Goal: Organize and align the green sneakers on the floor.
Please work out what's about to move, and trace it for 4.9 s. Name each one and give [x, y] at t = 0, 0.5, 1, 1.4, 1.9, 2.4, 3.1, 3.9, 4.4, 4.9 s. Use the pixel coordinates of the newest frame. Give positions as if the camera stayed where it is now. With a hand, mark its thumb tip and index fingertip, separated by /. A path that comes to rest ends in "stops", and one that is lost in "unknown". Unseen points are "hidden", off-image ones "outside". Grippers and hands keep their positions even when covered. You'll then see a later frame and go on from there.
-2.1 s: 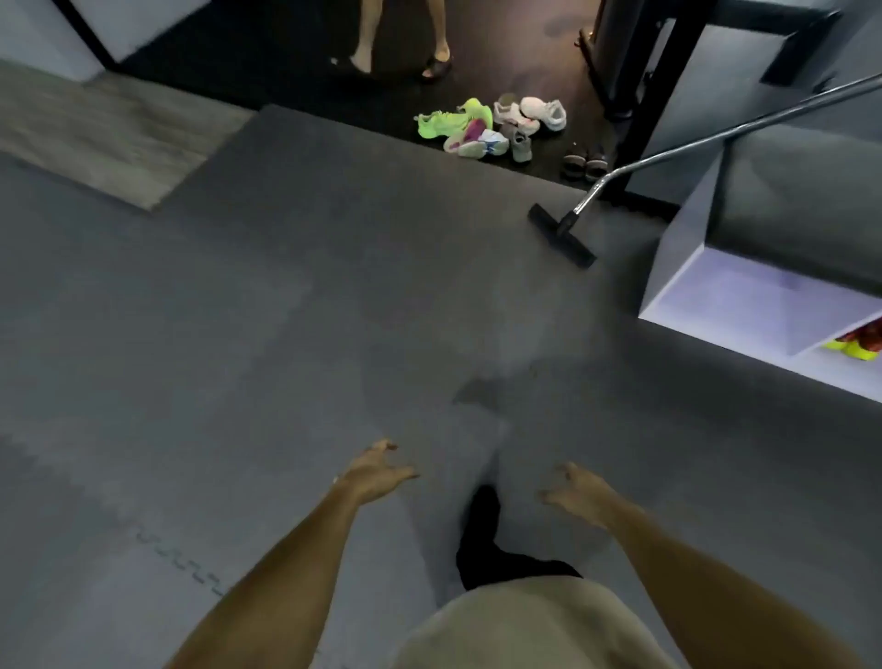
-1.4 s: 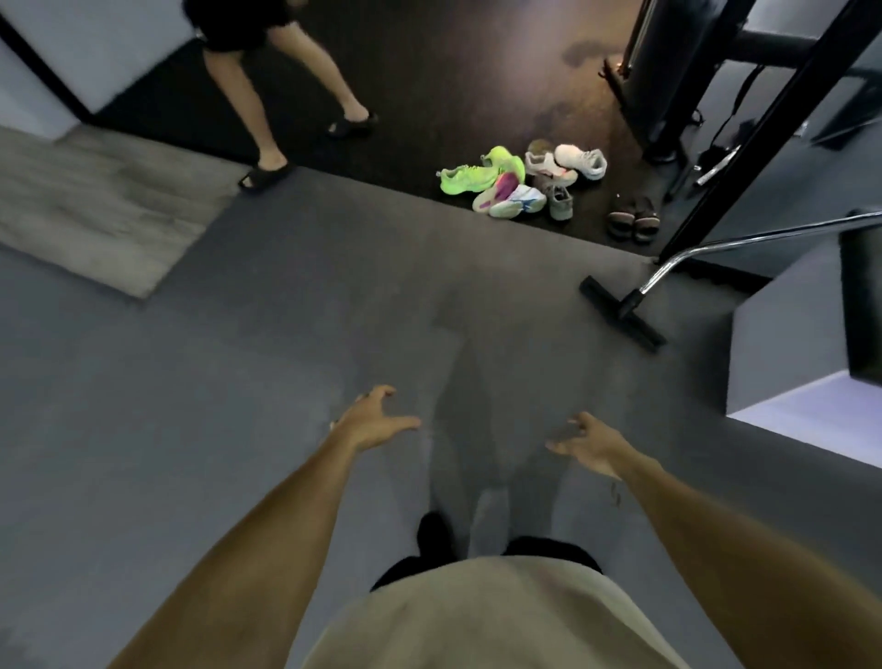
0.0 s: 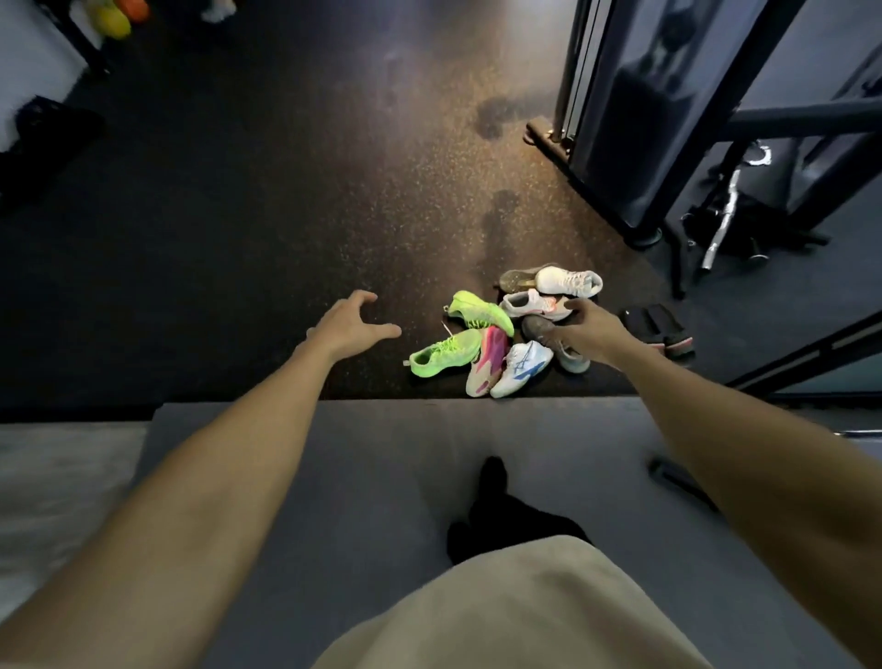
neon green sneaker: [480, 312] [480, 312] [480, 312] [480, 312] [482, 312] [446, 302] [373, 332] [376, 334] stops
neon green sneaker: [445, 353] [445, 353] [445, 353] [445, 353] [443, 352] [438, 346] [400, 326] stops
left hand: [398, 321]/[376, 293] [412, 235]/[404, 218] [439, 287]/[439, 272] [447, 312]/[445, 300] [458, 307]/[457, 300] [418, 302]/[416, 306] [371, 346]/[373, 350] [374, 319]/[365, 326] [448, 317]/[444, 317] [487, 343]/[481, 345]
right hand: [533, 323]/[552, 308] [496, 239]/[514, 237] [471, 314]/[484, 316] [448, 340]/[464, 341] [426, 349]/[446, 349] [436, 343]/[439, 341] [403, 319]/[405, 316] [406, 318]/[411, 310] [485, 317]/[486, 318] [514, 344]/[515, 343]

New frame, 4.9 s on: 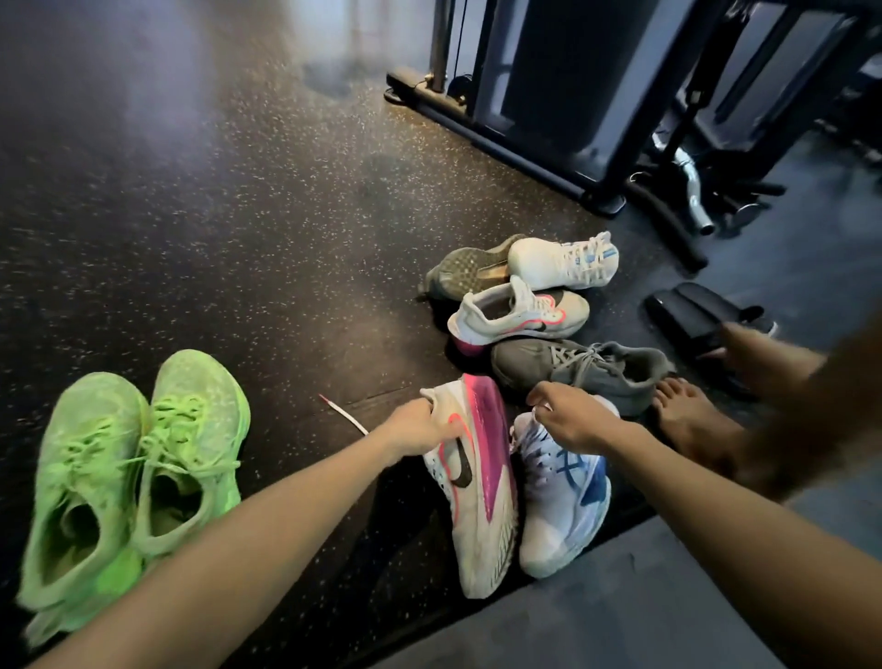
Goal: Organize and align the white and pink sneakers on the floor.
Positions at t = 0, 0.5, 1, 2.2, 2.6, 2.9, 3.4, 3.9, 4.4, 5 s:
white and pink sneaker: [473, 480] [467, 446] [425, 394] [362, 432] [358, 443] [350, 441] [360, 450] [229, 543] stops
white and pink sneaker: [518, 316] [518, 316] [513, 315] [520, 319] [510, 319] [502, 317] [434, 292] [328, 316] [283, 417] [291, 435]
left hand: [465, 423]/[446, 432] [472, 393]/[454, 387] [437, 390]/[459, 387] [350, 477]/[374, 473] [384, 526]/[373, 479] [389, 506]/[379, 466] [396, 483]/[395, 444] [220, 366]/[213, 370] [212, 398]/[207, 389] [281, 414]/[268, 399]
right hand: [540, 404]/[531, 402] [543, 389]/[530, 378] [514, 318]/[512, 295] [482, 317]/[491, 315] [480, 318]/[495, 322] [463, 313]/[478, 318] [405, 330]/[412, 329] [302, 387]/[313, 376] [281, 492]/[282, 485] [310, 508]/[291, 466]

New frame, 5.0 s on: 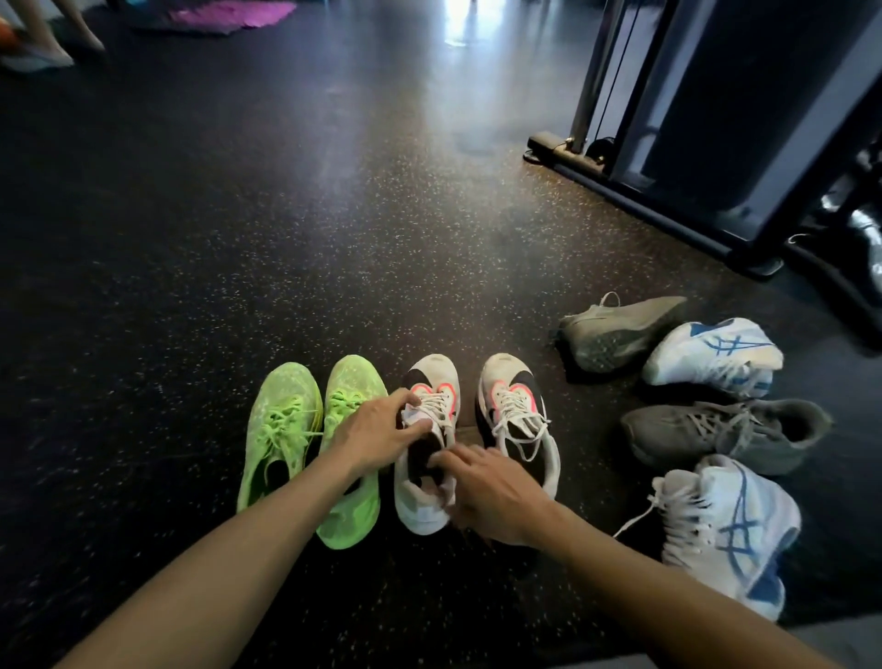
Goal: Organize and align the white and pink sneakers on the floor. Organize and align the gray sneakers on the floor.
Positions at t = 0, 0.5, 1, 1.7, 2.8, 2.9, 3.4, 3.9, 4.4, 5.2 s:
white and pink sneaker: [517, 428] [526, 443] [489, 450] [516, 436] stops
white and pink sneaker: [427, 441] [425, 441] [426, 441] [392, 424] stops
white and blue sneaker: [714, 356] [714, 356] [714, 356] [714, 356] [711, 355] [707, 354] [707, 347] [759, 353] [799, 355] [814, 353]
left hand: [430, 418]/[418, 404] [439, 402]/[424, 399] [443, 387]/[429, 389] [573, 318]/[553, 319] [682, 366]/[668, 360] [663, 345]/[647, 342] [607, 309]/[589, 306] [598, 311]/[587, 313] [611, 329]/[585, 310] [619, 337]/[610, 325]
right hand: [448, 506]/[435, 465] [541, 470]/[547, 438] [513, 447]/[516, 430] [727, 330]/[725, 306] [769, 377]/[750, 342] [770, 378]/[754, 342] [770, 340]/[768, 332] [818, 329]/[823, 330] [845, 345]/[861, 344] [805, 320]/[797, 307]

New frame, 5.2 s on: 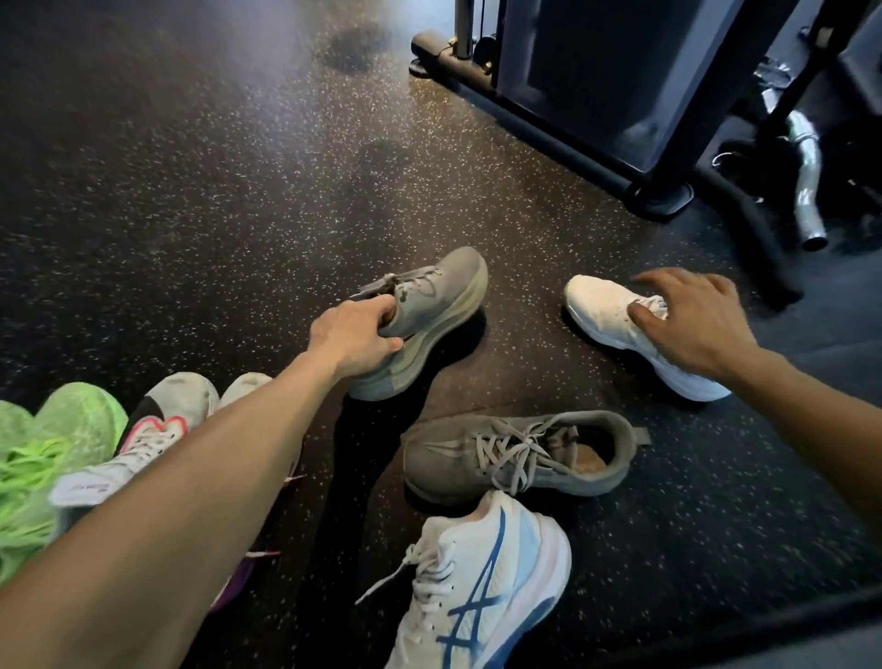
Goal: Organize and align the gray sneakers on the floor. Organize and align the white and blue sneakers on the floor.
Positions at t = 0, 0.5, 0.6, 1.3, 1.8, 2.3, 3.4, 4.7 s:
gray sneaker: [416, 320] [362, 342] [349, 358] [301, 419] [299, 451] [311, 506] [329, 554] [329, 554]
gray sneaker: [521, 455] [525, 454] [522, 454] [481, 361] [401, 414] [413, 486] [424, 518] [424, 518]
white and blue sneaker: [478, 586] [478, 586] [478, 586] [478, 586] [478, 586] [478, 586] [478, 586] [491, 623]
white and blue sneaker: [641, 332] [641, 332] [641, 332] [641, 332] [641, 332] [641, 332] [641, 332] [680, 354]
left hand: [404, 337]/[383, 325] [364, 380]/[350, 368] [356, 394]/[342, 383] [323, 461]/[316, 445] [327, 510]/[332, 489] [331, 549]/[342, 529] [506, 515]/[491, 501] [640, 612]/[576, 569]
right hand: [631, 305]/[631, 283] [579, 427]/[538, 413] [579, 411]/[543, 407] [536, 372]/[538, 385] [430, 454]/[437, 451] [449, 525]/[451, 520] [635, 417]/[628, 416] [733, 406]/[721, 378]

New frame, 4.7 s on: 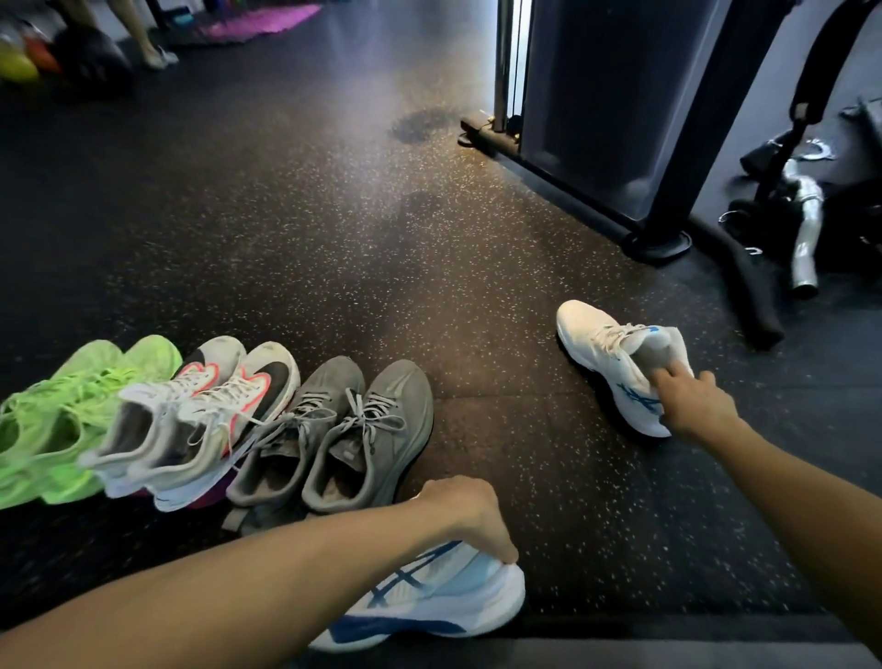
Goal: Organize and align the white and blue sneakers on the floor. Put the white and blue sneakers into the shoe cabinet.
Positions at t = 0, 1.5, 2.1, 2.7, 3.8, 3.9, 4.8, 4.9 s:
white and blue sneaker: [427, 593] [462, 439] [457, 470] [456, 477] [445, 213] [424, 67] hidden hidden
white and blue sneaker: [624, 364] [567, 407] [535, 471] [533, 476] [575, 218] [589, 83] hidden hidden
left hand: [519, 551]/[483, 519] [473, 500]/[473, 475] [446, 552]/[455, 523] [478, 555]/[453, 500] [451, 298]/[433, 254] [431, 170]/[411, 120] unknown
right hand: [667, 413]/[659, 387] [555, 439]/[569, 438] [506, 530]/[515, 529] [492, 536]/[524, 482] [545, 271]/[568, 235] [557, 146]/[591, 87] unknown

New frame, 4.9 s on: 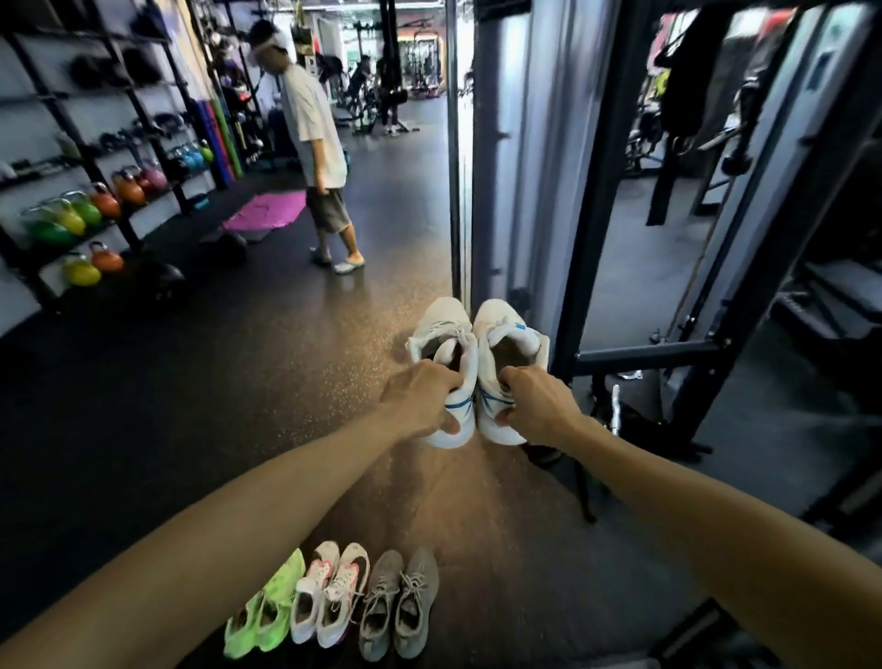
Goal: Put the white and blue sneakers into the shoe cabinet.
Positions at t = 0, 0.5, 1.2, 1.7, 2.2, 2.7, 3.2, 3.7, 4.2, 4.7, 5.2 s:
white and blue sneaker: [444, 370] [688, 534] hidden hidden hidden hidden hidden hidden hidden outside outside
white and blue sneaker: [507, 368] [840, 600] hidden hidden hidden hidden hidden hidden hidden outside outside
left hand: [462, 432]/[456, 399] outside/[710, 599] unknown
right hand: [497, 411]/[507, 397] outside unknown

